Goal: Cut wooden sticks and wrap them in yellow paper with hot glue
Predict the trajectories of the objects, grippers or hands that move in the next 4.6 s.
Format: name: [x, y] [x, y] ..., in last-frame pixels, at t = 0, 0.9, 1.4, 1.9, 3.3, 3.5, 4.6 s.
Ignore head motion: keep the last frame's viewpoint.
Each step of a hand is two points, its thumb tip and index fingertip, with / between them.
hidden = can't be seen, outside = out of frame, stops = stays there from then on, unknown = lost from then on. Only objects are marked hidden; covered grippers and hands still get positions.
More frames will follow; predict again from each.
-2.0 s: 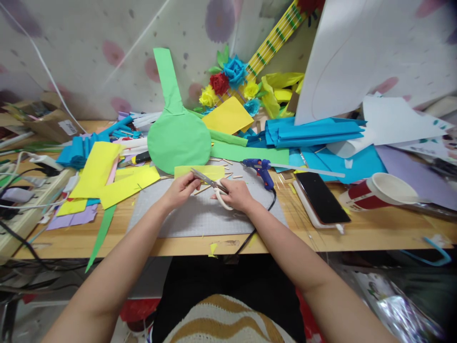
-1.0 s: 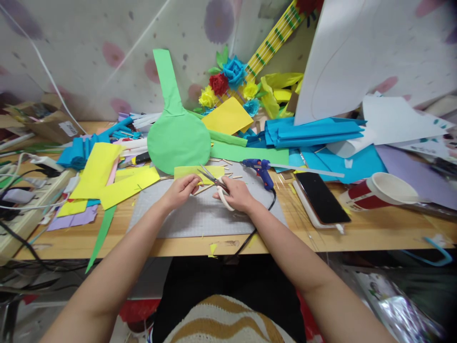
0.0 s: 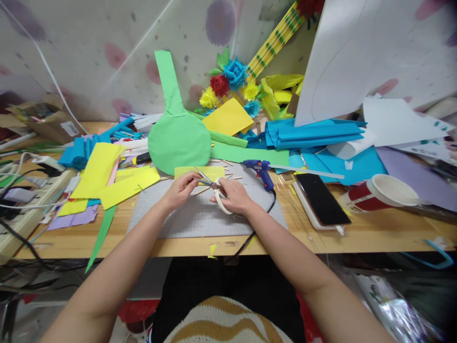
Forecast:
white-handled scissors: [216, 188] [221, 178] [228, 175] [236, 188] [234, 195] stops
small yellow paper sheet: [200, 172] [200, 172] [200, 172] [200, 172] [178, 158] [181, 164] [215, 186]
yellow paper-wrapped stick: hidden hidden [165, 191] [155, 194] stops
left hand: [199, 181]/[202, 182] [198, 181]/[200, 184] [194, 180]/[187, 192] [179, 181]/[177, 176] [170, 160]/[172, 159] [178, 163]/[180, 163] [197, 177]/[193, 170]
right hand: [210, 198]/[218, 191] [218, 184]/[226, 186] [228, 182]/[233, 182] [235, 188]/[241, 185] [204, 183]/[203, 185] [211, 177]/[208, 177] [214, 171]/[214, 172]

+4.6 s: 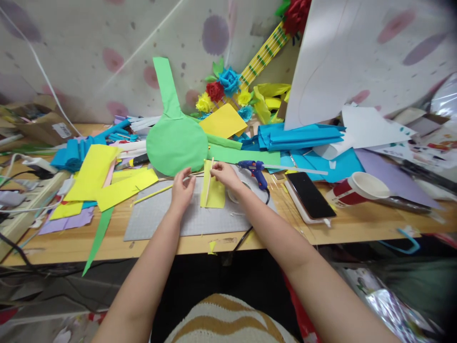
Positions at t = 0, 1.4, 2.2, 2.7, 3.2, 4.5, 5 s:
blue hot glue gun: [255, 171] [257, 160] [229, 180] [228, 181] [230, 178] [232, 171] [235, 168]
bare wooden stick: [208, 187] [201, 177] [199, 175] [199, 175] [201, 177] [205, 184] [206, 184]
left hand: [195, 178]/[192, 171] [203, 175]/[203, 174] [201, 171]/[199, 172] [201, 171]/[199, 172] [203, 173]/[202, 173] [208, 180]/[207, 180] [209, 182]/[207, 183]
right hand: [211, 172]/[211, 172] [251, 163]/[247, 168] [228, 188]/[234, 192] [227, 188]/[234, 192] [228, 186]/[235, 190] [229, 178]/[237, 182] [231, 174]/[239, 179]

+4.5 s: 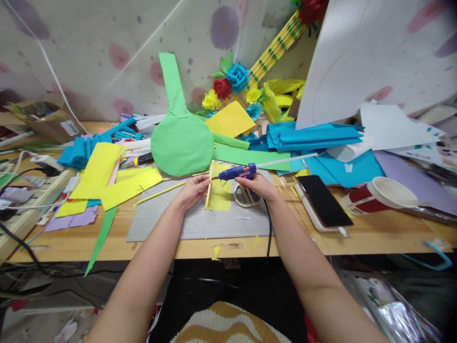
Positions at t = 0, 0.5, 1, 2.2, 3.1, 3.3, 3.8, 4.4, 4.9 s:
blue hot glue gun: [239, 172] [242, 169] [245, 167] [259, 163] [261, 166] stops
bare wooden stick: [210, 185] [211, 185] [211, 187] [199, 168] [212, 181] [211, 181] [217, 173] [229, 179] [219, 185]
left hand: [213, 181]/[212, 180] [214, 183]/[212, 184] [215, 186]/[213, 186] [202, 166]/[199, 165] [214, 178]/[215, 177] [212, 178]/[213, 176] [208, 172]/[210, 175] [214, 179]/[212, 178] [213, 171]/[212, 172]
right hand: [235, 179]/[244, 184] [237, 175]/[246, 181] [239, 171]/[241, 175] [254, 169]/[259, 168] [220, 169]/[219, 171] [212, 172]/[213, 174] [219, 168]/[221, 170] [228, 175]/[229, 176] [221, 177]/[221, 179]

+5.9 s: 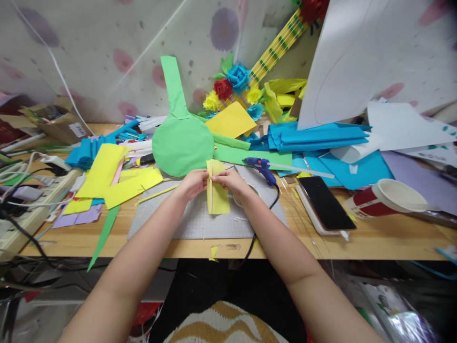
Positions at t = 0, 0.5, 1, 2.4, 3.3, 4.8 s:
small yellow paper sheet: [218, 189] [218, 188] [216, 186] [210, 196] [209, 195] [206, 159]
bare wooden stick: [211, 188] [211, 187] [209, 184] [203, 186] [203, 186] [200, 159]
left hand: [211, 175]/[218, 172] [209, 171]/[219, 170] [209, 170]/[217, 170] [211, 180]/[215, 170] [204, 183]/[206, 184] [204, 170]/[200, 167]
right hand: [210, 179]/[213, 181] [210, 179]/[213, 182] [208, 178]/[211, 181] [211, 170]/[211, 160] [216, 169]/[216, 160] [202, 172]/[203, 168]

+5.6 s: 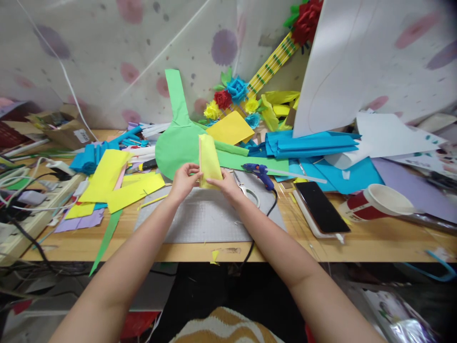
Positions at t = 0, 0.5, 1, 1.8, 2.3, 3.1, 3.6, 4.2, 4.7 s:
small yellow paper sheet: [209, 162] [206, 163] [206, 161] [208, 167] [207, 169] [205, 173] [206, 172] stops
bare wooden stick: [201, 162] [197, 162] [196, 161] [199, 169] [199, 172] stops
left hand: [206, 174]/[199, 169] [203, 171]/[192, 165] [203, 170]/[191, 166] [201, 173]/[194, 173] [204, 176]/[192, 174] [200, 174]/[191, 172] [207, 179]/[204, 177] stops
right hand: [206, 181]/[208, 171] [206, 186]/[210, 172] [203, 184]/[206, 173] [208, 185]/[209, 175] [210, 189]/[207, 178] [211, 192]/[209, 178] [211, 189]/[210, 177] [215, 181]/[216, 177] [210, 184]/[216, 177]

